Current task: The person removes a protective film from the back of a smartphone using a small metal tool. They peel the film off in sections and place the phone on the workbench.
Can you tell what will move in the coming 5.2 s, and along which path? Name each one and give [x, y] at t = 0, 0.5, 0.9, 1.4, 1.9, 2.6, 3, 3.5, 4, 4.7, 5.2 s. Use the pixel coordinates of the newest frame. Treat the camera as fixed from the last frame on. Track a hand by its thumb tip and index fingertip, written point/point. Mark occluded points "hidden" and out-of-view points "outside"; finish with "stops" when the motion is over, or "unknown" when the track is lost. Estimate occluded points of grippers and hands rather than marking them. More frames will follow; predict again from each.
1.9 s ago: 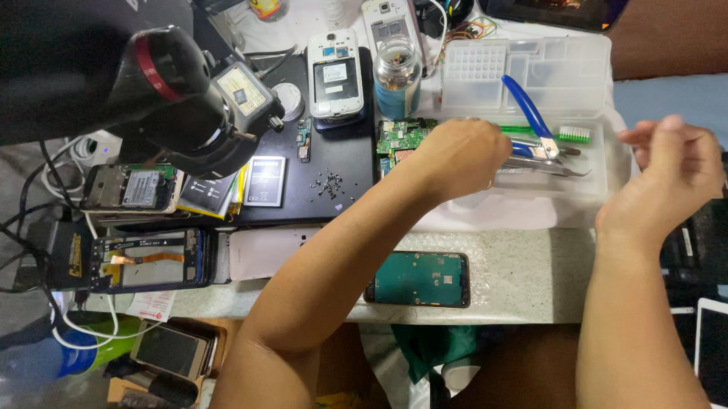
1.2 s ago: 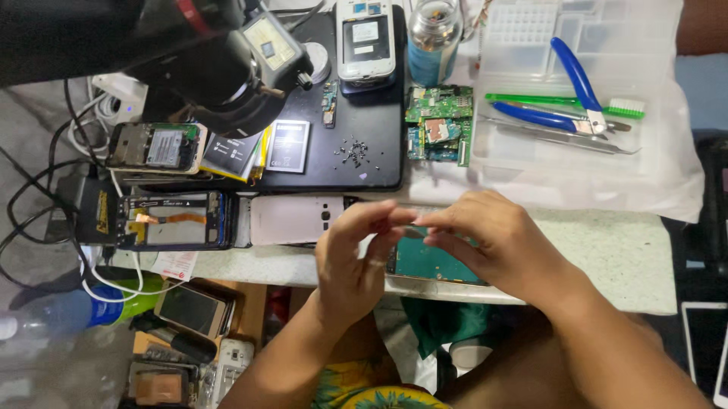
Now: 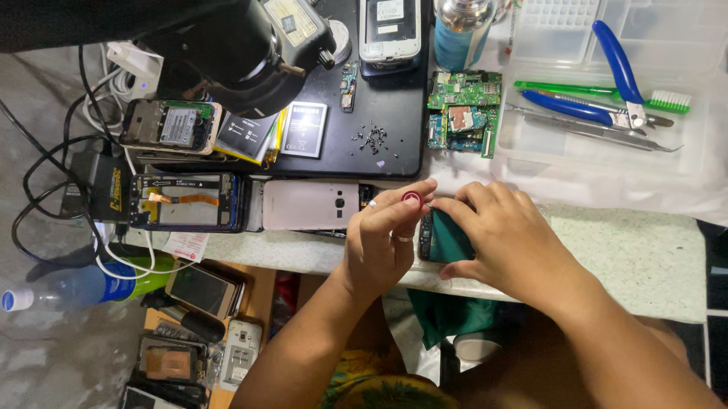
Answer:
small metal screwdriver with red cap: [413, 202] [434, 213] hidden hidden hidden hidden hidden hidden hidden [423, 224] [414, 259]
left hand: [421, 206]/[409, 200] [435, 212]/[435, 195] [446, 220]/[463, 203] [446, 217]/[455, 201] [442, 244]/[445, 229] [450, 220]/[461, 204] [457, 214]/[461, 197] [453, 212]/[457, 194] [446, 206]/[442, 193] [433, 205]/[430, 199] [431, 236]/[418, 233]
right hand: [446, 275]/[434, 199] [445, 277]/[440, 205] [445, 276]/[445, 203] [442, 276]/[442, 203] [445, 281]/[451, 211] [445, 281]/[453, 221] [448, 283]/[450, 223] [446, 277]/[448, 209] [444, 281]/[442, 205] [441, 279]/[436, 203] [438, 224]/[435, 213]

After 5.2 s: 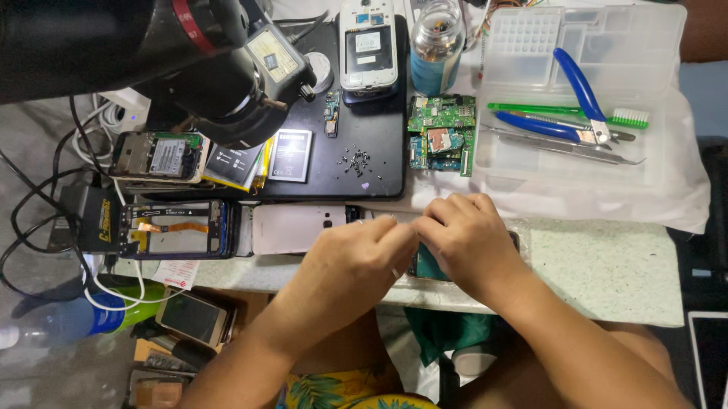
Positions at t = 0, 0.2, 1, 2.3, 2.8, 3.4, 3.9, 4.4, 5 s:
smartphone with exposed green board: [455, 257] [457, 255] [451, 253] [458, 251] [460, 253] [461, 254] [474, 268] [467, 261] [468, 258]
left hand: [412, 251]/[399, 249] [404, 264]/[397, 262] [416, 260]/[406, 263] [436, 252]/[447, 233] [439, 246]/[446, 231] [459, 239]/[467, 220] [479, 239]/[484, 214] [482, 250]/[487, 213] [476, 237]/[484, 204]
right hand: [423, 239]/[420, 228] [429, 236]/[422, 226] [422, 215]/[417, 209] [464, 255]/[470, 220] unknown

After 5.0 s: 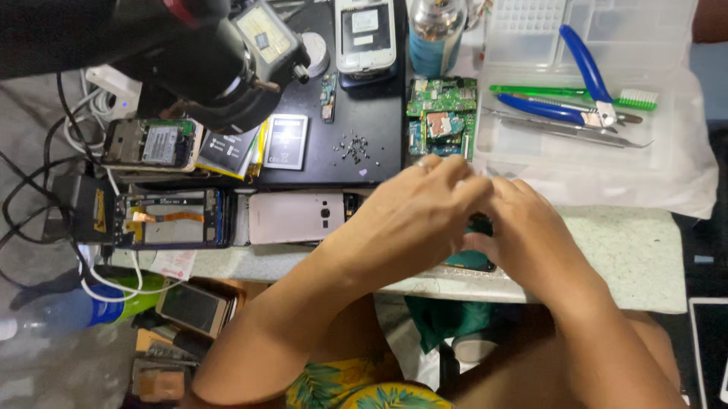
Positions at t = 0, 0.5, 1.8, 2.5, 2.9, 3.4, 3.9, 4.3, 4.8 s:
smartphone with exposed green board: [462, 250] [460, 250] [452, 253] [427, 243] [427, 243] [440, 238] [438, 228] stops
small metal screwdriver with red cap: hidden hidden hidden [384, 278] [391, 287] [407, 286] [435, 281] stops
left hand: [469, 229]/[477, 195] [465, 230]/[471, 210] [451, 226]/[457, 206] [386, 258]/[385, 252] [393, 269]/[387, 263] [412, 268]/[415, 258] [439, 266]/[441, 254] stops
right hand: [458, 246]/[462, 207] [467, 239]/[473, 206] [451, 224]/[458, 213] [438, 192]/[442, 188] [361, 154]/[365, 153] [474, 287]/[472, 209] [467, 274]/[472, 205] stops

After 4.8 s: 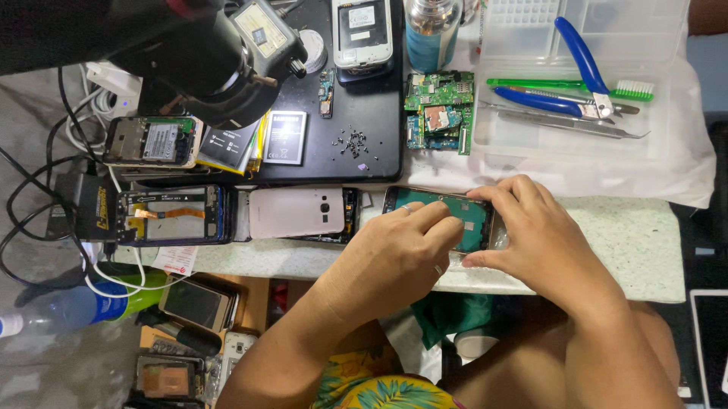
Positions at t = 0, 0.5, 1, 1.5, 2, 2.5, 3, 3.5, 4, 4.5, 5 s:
left hand: [445, 255]/[445, 244] [461, 253]/[461, 238] [463, 253]/[462, 234] [463, 241]/[478, 222] [462, 248]/[482, 227] [464, 247]/[476, 228] [465, 246]/[483, 227] [466, 244]/[481, 226] [480, 245]/[489, 227] [483, 239]/[497, 217] [493, 237]/[513, 208]
right hand: [468, 265]/[474, 197] [469, 264]/[476, 196] [468, 268]/[475, 197] [471, 248]/[478, 221] [475, 248]/[477, 214] [472, 249]/[479, 221] [472, 249]/[479, 219] [473, 248]/[480, 220] [481, 240]/[485, 208] [483, 232]/[483, 203] [482, 229]/[486, 209]

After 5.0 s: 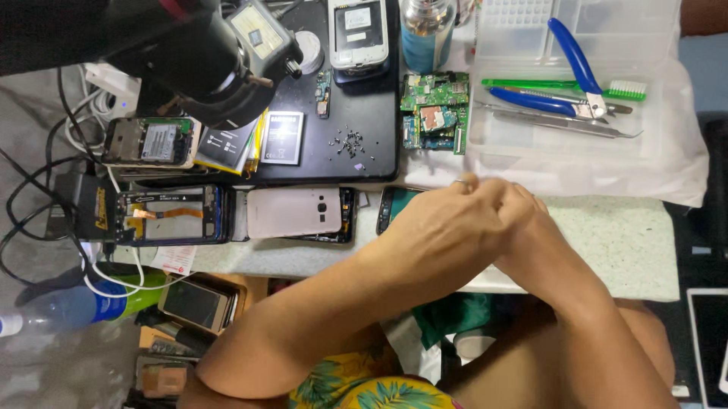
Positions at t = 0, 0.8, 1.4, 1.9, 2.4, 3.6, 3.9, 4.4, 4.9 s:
small metal screwdriver with red cap: hidden [500, 240] [500, 239] [491, 234] hidden [475, 248] [472, 244] [495, 243] [510, 228]
left hand: [483, 237]/[501, 207] [479, 234]/[494, 215] [470, 228]/[480, 204] [468, 222]/[469, 201] [454, 231]/[457, 203] [487, 212]/[487, 168] [468, 218]/[506, 179] [483, 222]/[522, 176] [463, 235]/[519, 210]
right hand: [473, 229]/[478, 209] [467, 239]/[470, 195] [473, 244]/[479, 224] [468, 247]/[462, 213] [461, 248]/[460, 216] [464, 223]/[465, 227] [469, 236]/[459, 220] [474, 240]/[465, 224] [472, 228]/[460, 203]

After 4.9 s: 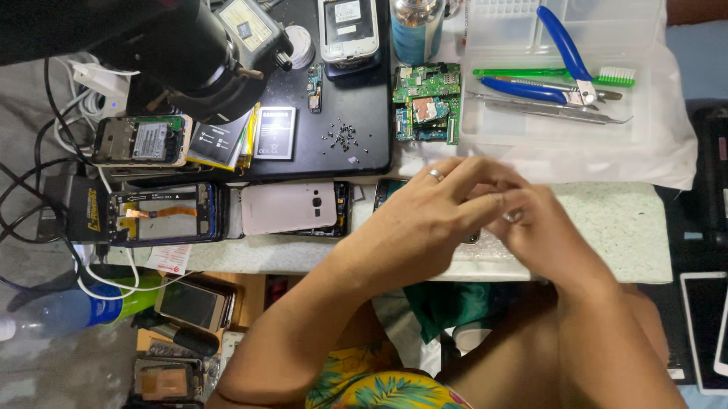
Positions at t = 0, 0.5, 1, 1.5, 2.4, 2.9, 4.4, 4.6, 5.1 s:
small metal screwdriver with red cap: [512, 215] hidden hidden hidden [416, 258] [420, 256] [418, 264] hidden hidden
left hand: [464, 224]/[521, 196] [456, 209]/[465, 190] [479, 226]/[489, 205] [462, 218]/[465, 193] [421, 234]/[420, 226] [425, 236]/[424, 224] [423, 247]/[438, 227] [417, 252]/[438, 232] [452, 261]/[449, 256]
right hand: [473, 218]/[461, 193] [462, 234]/[464, 198] [465, 221]/[461, 191] [458, 228]/[457, 204] [452, 224]/[453, 212] [451, 226]/[454, 214] [452, 226]/[451, 214] [453, 224]/[452, 213] [372, 147]/[372, 143]

